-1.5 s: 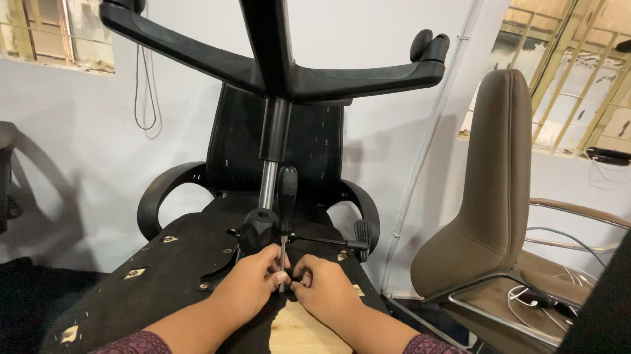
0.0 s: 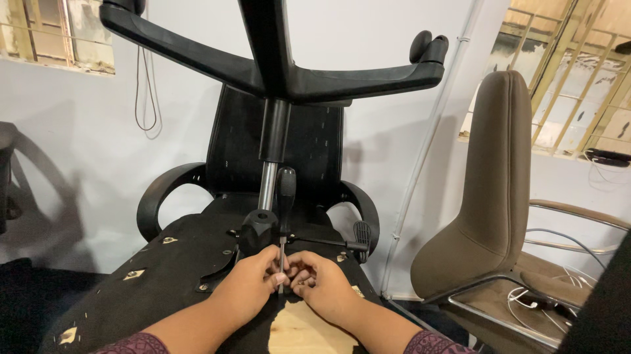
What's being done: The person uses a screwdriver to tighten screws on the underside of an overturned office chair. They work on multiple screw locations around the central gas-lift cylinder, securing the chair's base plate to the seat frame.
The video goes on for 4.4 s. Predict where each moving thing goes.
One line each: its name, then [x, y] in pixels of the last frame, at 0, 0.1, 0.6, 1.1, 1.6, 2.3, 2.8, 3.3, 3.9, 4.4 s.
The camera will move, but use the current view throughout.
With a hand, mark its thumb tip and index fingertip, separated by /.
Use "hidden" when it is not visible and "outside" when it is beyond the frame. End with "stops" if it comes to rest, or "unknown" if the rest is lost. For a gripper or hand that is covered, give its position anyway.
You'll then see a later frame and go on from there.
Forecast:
right hand: [295, 291]/[284, 269] [298, 290]/[284, 267] [291, 288]/[298, 283] [297, 292]/[282, 267] [292, 289]/[297, 286] [296, 290]/[283, 262] [288, 290]/[297, 273] [300, 288]/[290, 261] [292, 289]/[305, 266] [300, 289]/[287, 268]

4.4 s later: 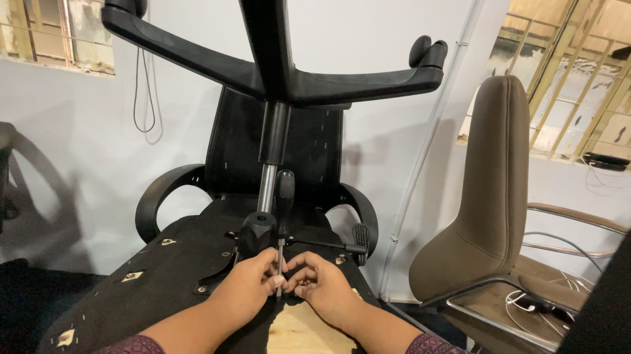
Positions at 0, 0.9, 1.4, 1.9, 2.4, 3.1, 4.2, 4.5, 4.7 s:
right hand: [299, 292]/[287, 270] [292, 290]/[292, 270] [290, 291]/[294, 265] [289, 294]/[299, 275] [296, 290]/[287, 268] [288, 293]/[294, 279] [297, 292]/[295, 255] [295, 293]/[311, 243] [293, 291]/[313, 241]

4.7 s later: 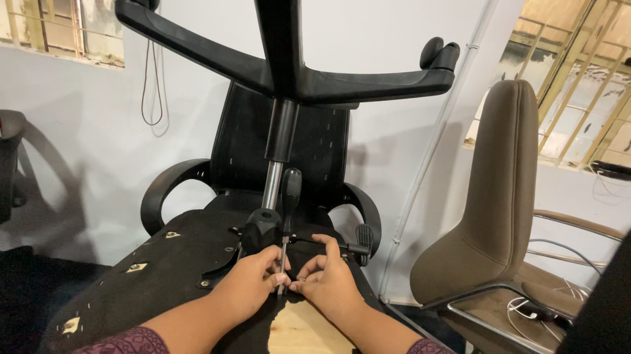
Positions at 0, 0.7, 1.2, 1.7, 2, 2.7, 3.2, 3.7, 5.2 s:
right hand: [295, 286]/[316, 237] [292, 283]/[302, 257] [292, 278]/[299, 268] [292, 287]/[301, 277] [309, 266]/[311, 258] [315, 268]/[309, 261] [308, 283]/[303, 281] [309, 285]/[302, 286] [310, 230]/[309, 210]

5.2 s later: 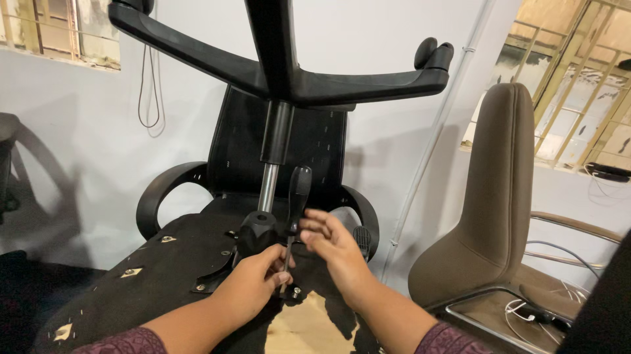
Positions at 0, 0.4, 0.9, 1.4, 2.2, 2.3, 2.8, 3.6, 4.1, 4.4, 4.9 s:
black-handled screwdriver: [293, 228] [330, 217] [324, 228] [322, 231] [321, 229] [319, 232] [321, 230] [321, 236] [325, 234] stops
left hand: [289, 275]/[292, 267] [302, 268]/[316, 252] [290, 280]/[302, 274] [290, 276]/[300, 273] [304, 290]/[296, 285] [304, 291]/[297, 285] [306, 292]/[302, 286] [301, 290]/[305, 279] [303, 293]/[305, 283] stops
right hand: [307, 233]/[306, 213] [341, 185]/[336, 182] [329, 194]/[333, 193] [327, 200]/[331, 195] [339, 187]/[340, 163] [347, 180]/[336, 163] [350, 175]/[339, 169] [345, 184]/[340, 179] [349, 180]/[343, 173] [346, 186]/[348, 186] [349, 192]/[354, 178]

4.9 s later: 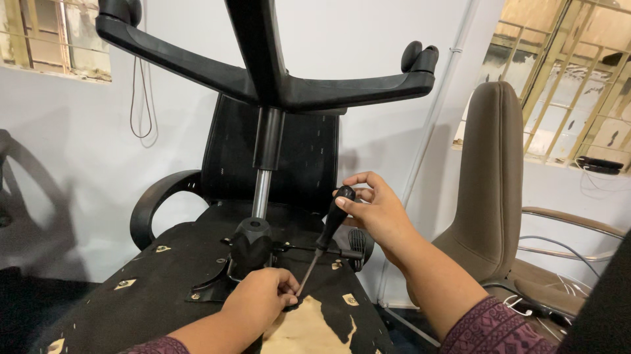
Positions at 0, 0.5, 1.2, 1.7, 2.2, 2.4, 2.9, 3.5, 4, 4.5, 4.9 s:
black-handled screwdriver: [322, 243] [320, 241] [318, 241] [317, 243] [321, 244] [316, 243] [312, 244] stops
left hand: [295, 301]/[298, 294] [284, 291]/[291, 282] [281, 293]/[291, 287] [285, 289]/[292, 286] [295, 299]/[292, 298] [296, 297]/[292, 298] [298, 303]/[292, 294] [296, 302]/[295, 297] [296, 299]/[297, 294] [293, 300]/[293, 296] [293, 294]/[293, 295]
right hand: [340, 198]/[345, 184] [343, 195]/[344, 180] [338, 194]/[340, 180] [335, 198]/[343, 185] [336, 198]/[349, 190] [342, 192]/[341, 187] [329, 194]/[328, 185] [334, 183]/[330, 189] [324, 201]/[331, 187] stops

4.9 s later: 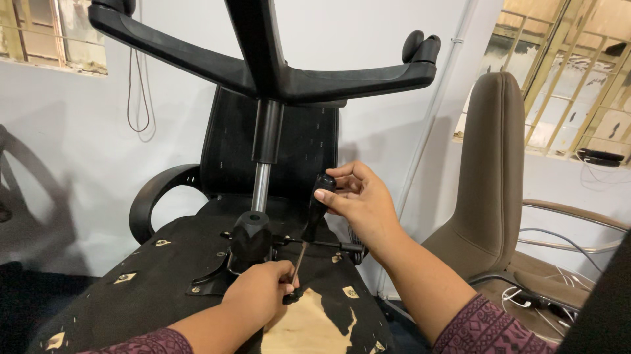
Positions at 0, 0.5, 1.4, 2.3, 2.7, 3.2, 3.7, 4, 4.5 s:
right hand: [320, 192]/[327, 176] [326, 187]/[328, 178] [335, 182]/[327, 174] [335, 180]/[330, 175] [329, 181]/[326, 174] [330, 182]/[324, 174] [321, 184]/[324, 172] stops

